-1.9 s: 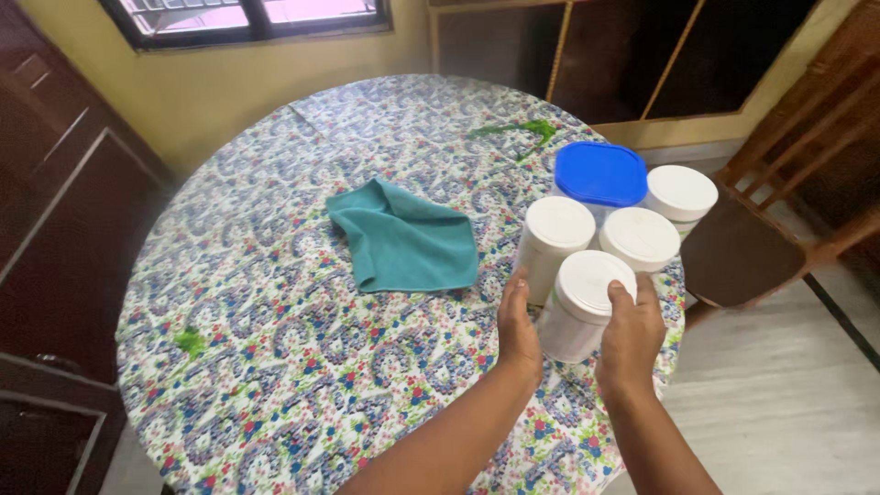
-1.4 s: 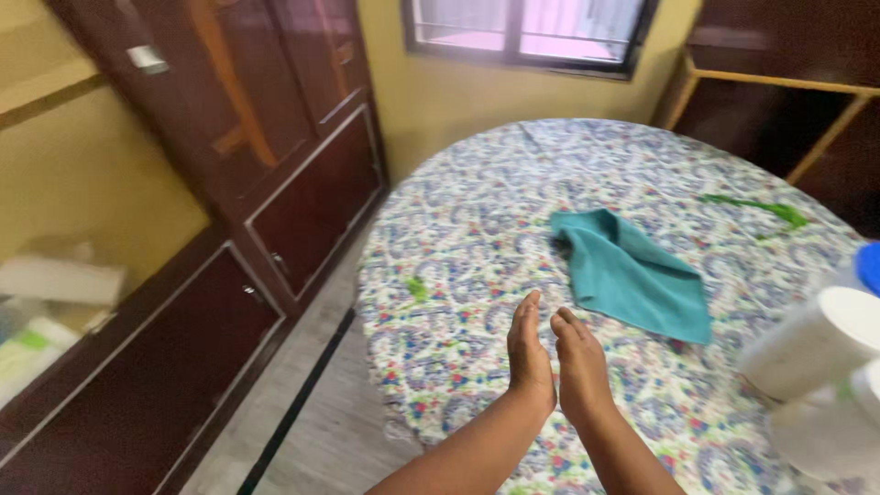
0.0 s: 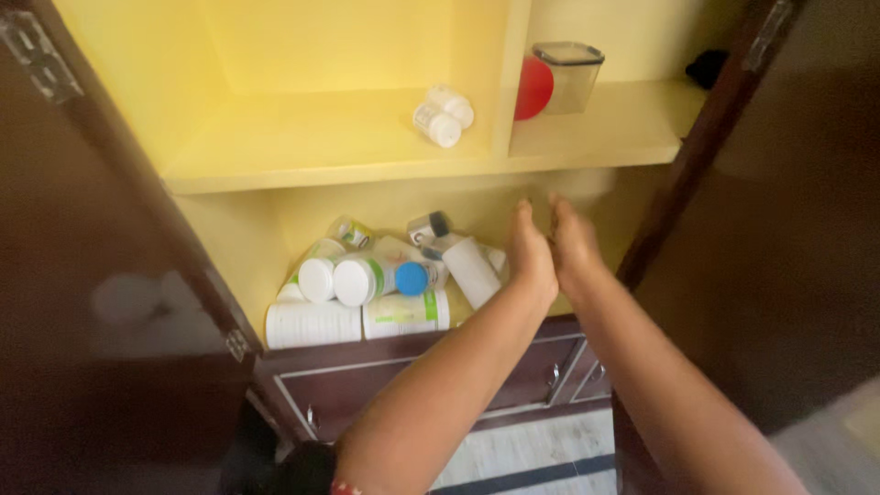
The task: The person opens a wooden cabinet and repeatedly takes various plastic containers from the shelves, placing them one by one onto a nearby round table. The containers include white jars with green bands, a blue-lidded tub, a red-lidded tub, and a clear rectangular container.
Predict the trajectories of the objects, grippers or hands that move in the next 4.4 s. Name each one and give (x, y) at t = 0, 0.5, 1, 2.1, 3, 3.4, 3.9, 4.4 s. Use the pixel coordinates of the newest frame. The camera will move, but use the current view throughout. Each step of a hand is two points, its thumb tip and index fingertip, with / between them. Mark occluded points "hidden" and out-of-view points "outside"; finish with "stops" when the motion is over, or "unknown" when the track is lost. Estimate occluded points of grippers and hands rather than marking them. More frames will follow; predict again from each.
clear tub with red lid: (531, 87) (531, 87) (540, 71) (532, 75) (559, 70) (584, 117) (605, 212) (601, 305)
left hand: (522, 204)/(532, 200) (531, 103)/(534, 102) (528, 71)/(537, 76) (517, 67)/(535, 73) (540, 72)/(521, 69) (567, 111)/(554, 105) (584, 204)/(578, 192) (571, 288)/(565, 272)
right hand: (557, 198)/(549, 211) (565, 102)/(564, 116) (547, 64)/(534, 69) (543, 62)/(527, 74) (590, 60)/(568, 69) (628, 113)/(609, 119) (662, 211)/(635, 212) (655, 290)/(626, 290)

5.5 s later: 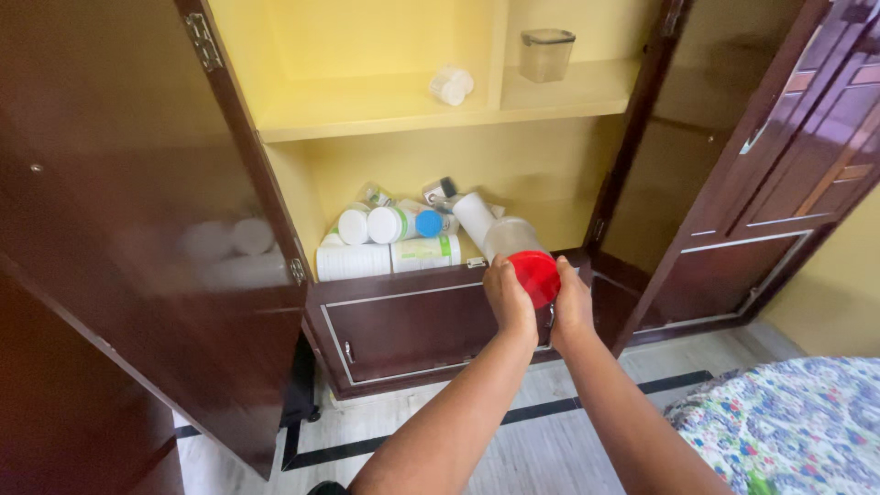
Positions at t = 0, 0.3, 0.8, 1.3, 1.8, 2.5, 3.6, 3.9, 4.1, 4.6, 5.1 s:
clear tub with red lid: (524, 264) (530, 299) (620, 396) outside outside hidden outside outside outside hidden hidden
left hand: (503, 263)/(505, 253) (512, 299)/(512, 290) (596, 382)/(597, 369) outside outside outside outside outside outside outside outside
right hand: (565, 259)/(543, 264) (573, 299)/(556, 302) (678, 412)/(656, 410) outside outside unknown

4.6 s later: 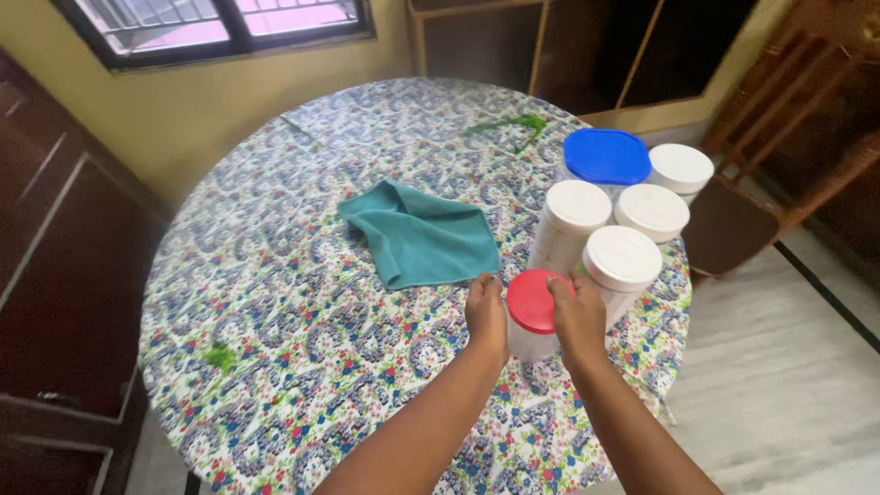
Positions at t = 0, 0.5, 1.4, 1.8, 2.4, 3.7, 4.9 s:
clear tub with red lid: (536, 313) (537, 336) hidden hidden hidden hidden hidden
left hand: (495, 281)/(489, 271) (321, 337)/(318, 317) outside outside outside outside outside
right hand: (554, 279)/(566, 272) (338, 331)/(346, 309) outside outside outside outside outside

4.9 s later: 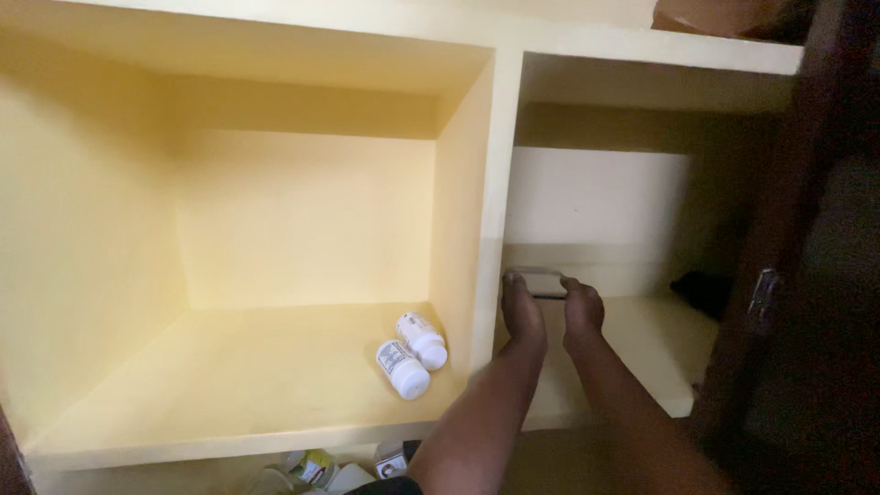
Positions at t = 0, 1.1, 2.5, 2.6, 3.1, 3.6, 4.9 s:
clear rectangular container with dark-rimmed lid: (542, 293) (549, 299) (571, 453) (572, 474) outside outside hidden
left hand: (515, 276)/(515, 267) (517, 283)/(522, 272) (518, 427)/(525, 398) (516, 445)/(527, 415) outside outside unknown
right hand: (565, 280)/(566, 288) (574, 288)/(577, 296) (613, 463)/(622, 447) (621, 485)/(630, 465) outside outside unknown

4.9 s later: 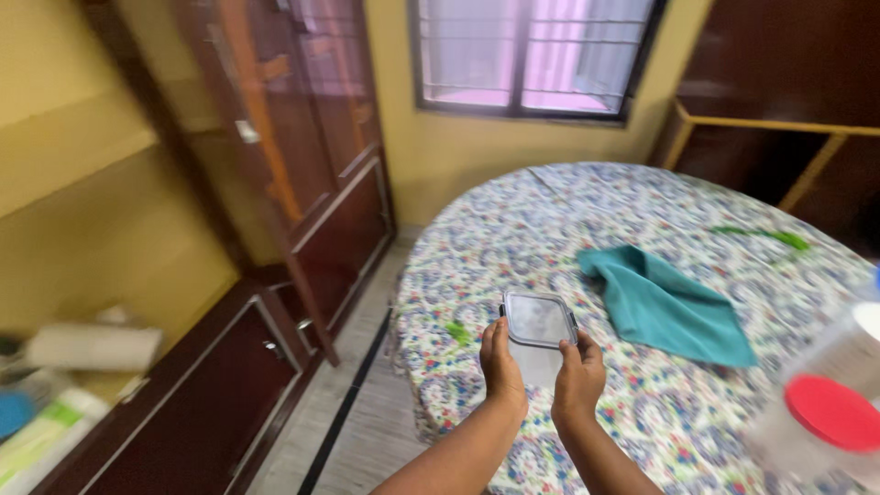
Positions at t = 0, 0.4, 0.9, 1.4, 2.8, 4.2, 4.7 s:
clear rectangular container with dark-rimmed lid: (538, 336) (630, 390) (689, 427) (696, 427) (714, 412) hidden hidden
left hand: (499, 324)/(508, 318) (592, 373)/(602, 368) (650, 406)/(658, 401) (658, 411)/(660, 406) (621, 367)/(612, 348) outside outside
right hand: (567, 343)/(574, 333) (662, 411)/(672, 402) (722, 457)/(732, 452) (724, 453)/(735, 448) (642, 373)/(658, 362) (6, 391)/(28, 377) outside

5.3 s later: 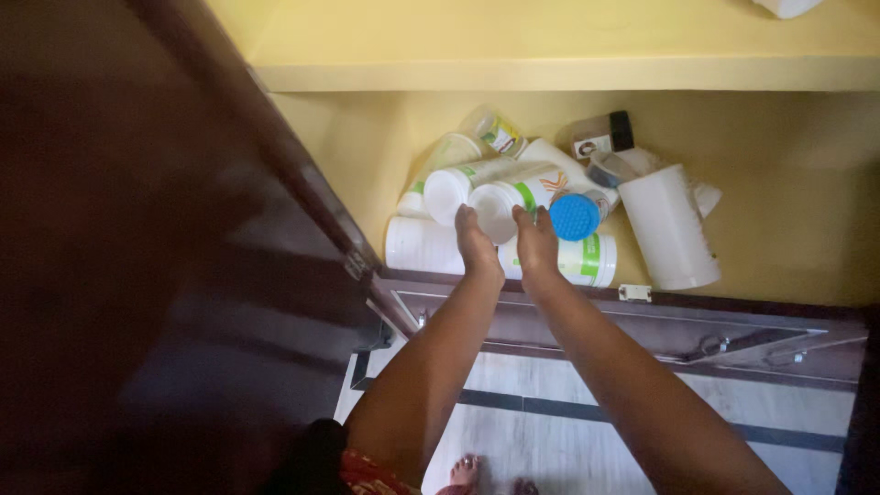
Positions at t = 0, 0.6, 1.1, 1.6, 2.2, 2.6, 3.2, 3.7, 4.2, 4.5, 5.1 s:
white jar with green band and orange logo: (512, 202) (519, 202) (526, 210) (528, 215) (536, 212) (538, 216) (545, 229) (549, 292) (607, 395) (650, 480) outside
left hand: (468, 211)/(466, 203) (471, 208)/(479, 203) (485, 214)/(490, 206) (487, 219)/(487, 211) (488, 217)/(492, 209) (487, 225)/(488, 215) (495, 243)/(493, 236) (493, 305)/(495, 288) (547, 395)/(546, 372) (583, 468)/(591, 443) outside
right hand: (519, 211)/(539, 208) (510, 206)/(535, 202) (529, 208)/(556, 204) (540, 214)/(566, 204) (552, 214)/(577, 199) (556, 221)/(577, 202) (562, 240)/(582, 211) (572, 316)/(597, 276) (632, 432)/(659, 382) outside/(713, 477) outside

